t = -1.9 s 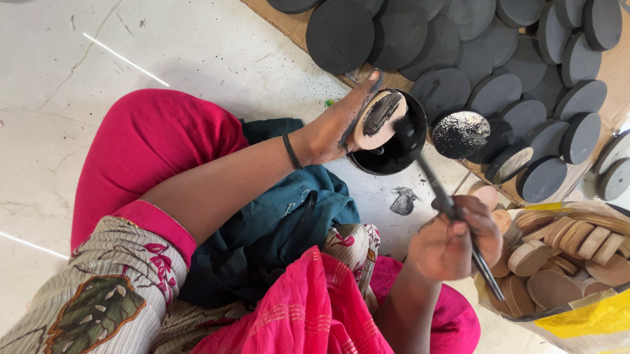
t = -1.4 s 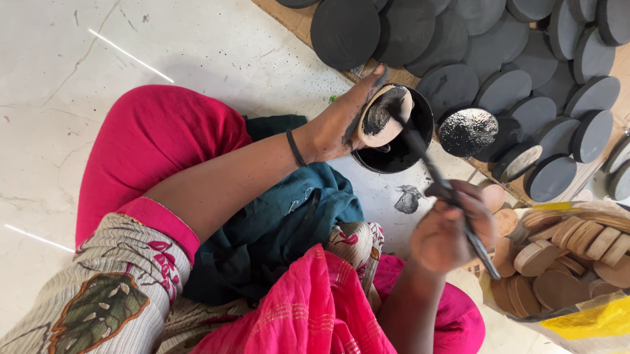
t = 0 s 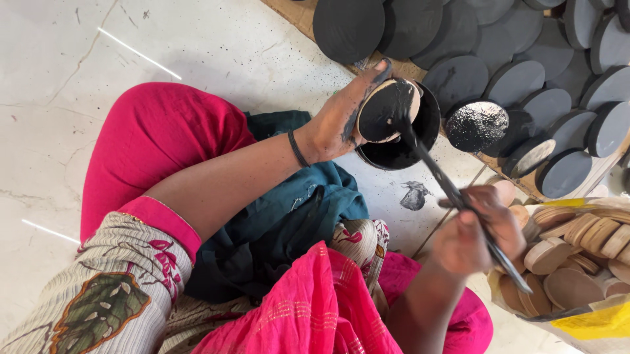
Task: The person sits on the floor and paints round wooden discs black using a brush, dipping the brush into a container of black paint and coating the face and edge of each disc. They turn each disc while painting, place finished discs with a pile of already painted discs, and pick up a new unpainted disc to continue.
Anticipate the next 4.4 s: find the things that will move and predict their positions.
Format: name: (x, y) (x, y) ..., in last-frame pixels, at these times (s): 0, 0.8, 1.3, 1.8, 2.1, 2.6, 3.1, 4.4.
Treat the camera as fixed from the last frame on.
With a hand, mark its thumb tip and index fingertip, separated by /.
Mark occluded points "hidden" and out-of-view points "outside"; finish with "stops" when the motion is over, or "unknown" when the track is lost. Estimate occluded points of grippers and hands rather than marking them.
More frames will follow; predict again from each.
black paintbrush: (456, 197) (473, 212) (465, 188) (442, 181) (442, 184) (450, 204) (444, 197) (491, 205)
right hand: (473, 214)/(476, 201) (483, 221)/(487, 211) (474, 215)/(482, 199) (436, 211)/(446, 190) (436, 211)/(445, 193) (460, 215)/(463, 205) (452, 205)/(455, 200) (509, 231)/(503, 215)

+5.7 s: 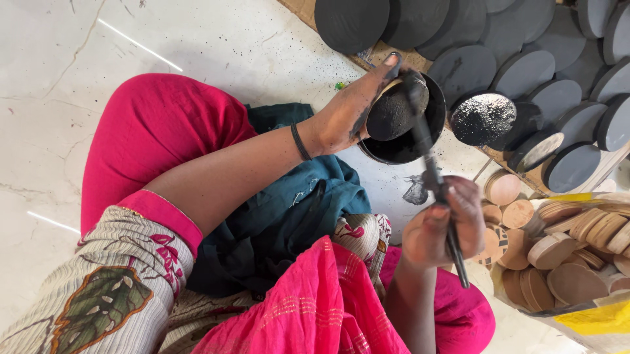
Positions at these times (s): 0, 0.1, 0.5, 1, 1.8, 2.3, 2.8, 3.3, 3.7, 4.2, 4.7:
black paintbrush: (436, 182) (437, 191) (468, 199) (449, 182) (449, 186) (468, 186) (475, 195) (464, 216) (477, 204) (453, 198) (465, 205)
right hand: (448, 211)/(455, 192) (448, 217)/(454, 198) (471, 217)/(477, 203) (466, 208)/(471, 199) (469, 211)/(473, 203) (467, 207)/(481, 199) (490, 222)/(497, 215) (478, 218)/(484, 211) (486, 217)/(485, 208) (471, 211)/(474, 201) (473, 219)/(480, 210)

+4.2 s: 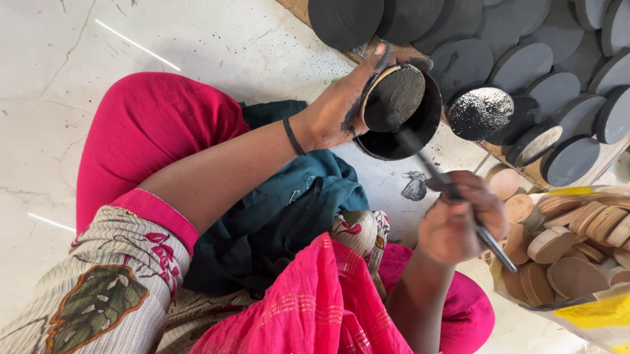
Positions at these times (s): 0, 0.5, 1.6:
black paintbrush: (451, 194) (463, 200) (471, 195)
right hand: (470, 207)/(472, 196) (471, 214)/(479, 205) (496, 214)/(498, 204)

